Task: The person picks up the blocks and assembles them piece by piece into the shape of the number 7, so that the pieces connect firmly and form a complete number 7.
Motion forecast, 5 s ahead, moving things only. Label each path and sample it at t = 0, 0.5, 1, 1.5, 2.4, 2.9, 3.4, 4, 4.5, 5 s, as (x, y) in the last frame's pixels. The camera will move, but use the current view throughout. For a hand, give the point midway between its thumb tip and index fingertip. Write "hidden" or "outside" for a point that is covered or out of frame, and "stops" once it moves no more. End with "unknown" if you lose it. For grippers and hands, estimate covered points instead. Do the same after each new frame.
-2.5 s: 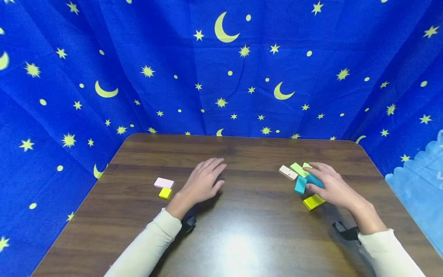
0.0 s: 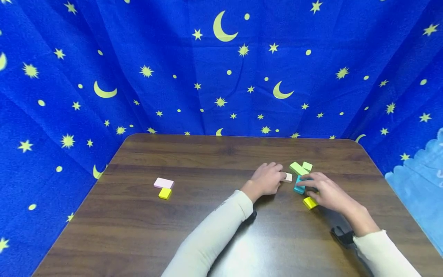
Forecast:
beige wooden block: (286, 177) (283, 184) (283, 185) (282, 185) (273, 189) (258, 190) (247, 201) (231, 206) stops
left hand: (280, 182) (281, 186) (280, 187) (282, 189) (274, 189) (259, 191) (249, 202) (234, 208) (229, 208) (229, 208)

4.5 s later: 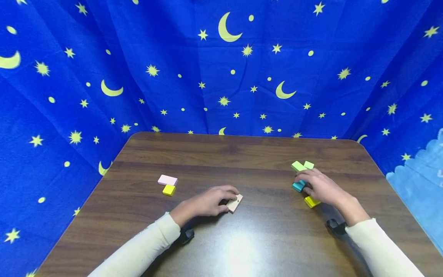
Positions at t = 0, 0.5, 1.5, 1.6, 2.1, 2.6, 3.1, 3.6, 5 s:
teal rectangular block: (299, 185) (298, 185) (295, 181) (295, 179) (288, 168) (277, 164) (266, 166) (254, 176) (246, 186)
right hand: (299, 186) (296, 186) (293, 181) (292, 179) (285, 168) (275, 163) (265, 167) (251, 176) (244, 185)

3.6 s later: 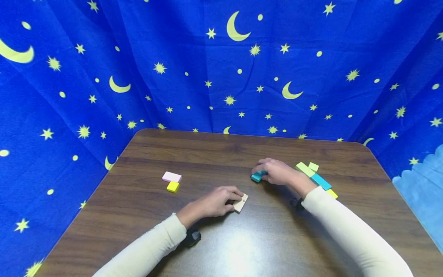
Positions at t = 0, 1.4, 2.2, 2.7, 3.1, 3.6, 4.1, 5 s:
teal rectangular block: (258, 176) (251, 185) stops
right hand: (256, 176) (248, 184) stops

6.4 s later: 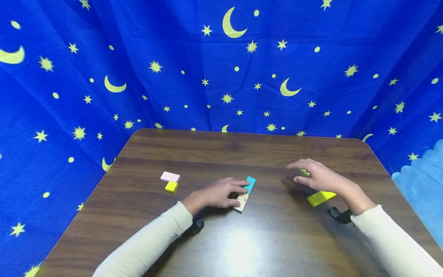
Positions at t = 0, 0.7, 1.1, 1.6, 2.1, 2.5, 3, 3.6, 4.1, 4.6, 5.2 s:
long light green block: (305, 172) (305, 172) (305, 172) (305, 172) (305, 172) (305, 172) (305, 172) (302, 168) (302, 167) (301, 168) (296, 164)
right hand: (290, 174) (312, 172) (310, 166) (309, 161) (309, 162) (309, 162) (307, 163) (301, 169) (298, 168) (297, 168) (293, 163)

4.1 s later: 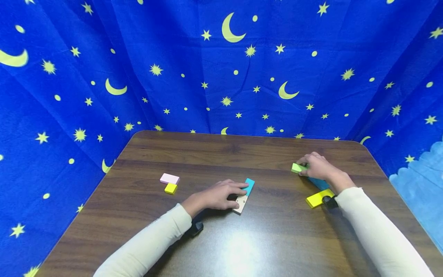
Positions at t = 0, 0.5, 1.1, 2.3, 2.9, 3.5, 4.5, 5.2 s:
long light green block: (300, 168) (299, 169) (295, 165) (258, 170) (254, 175) (254, 176) stops
right hand: (297, 170) (296, 170) (292, 165) (257, 169) (253, 174) (252, 177) stops

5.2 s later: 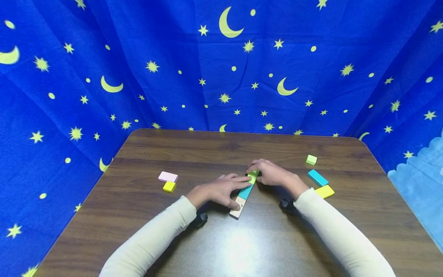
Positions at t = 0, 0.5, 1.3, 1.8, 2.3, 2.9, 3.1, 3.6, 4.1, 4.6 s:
right hand: (250, 177) (250, 177) (250, 177) (251, 173) (279, 153) (295, 152) (302, 154) (312, 161) (321, 183) (314, 197)

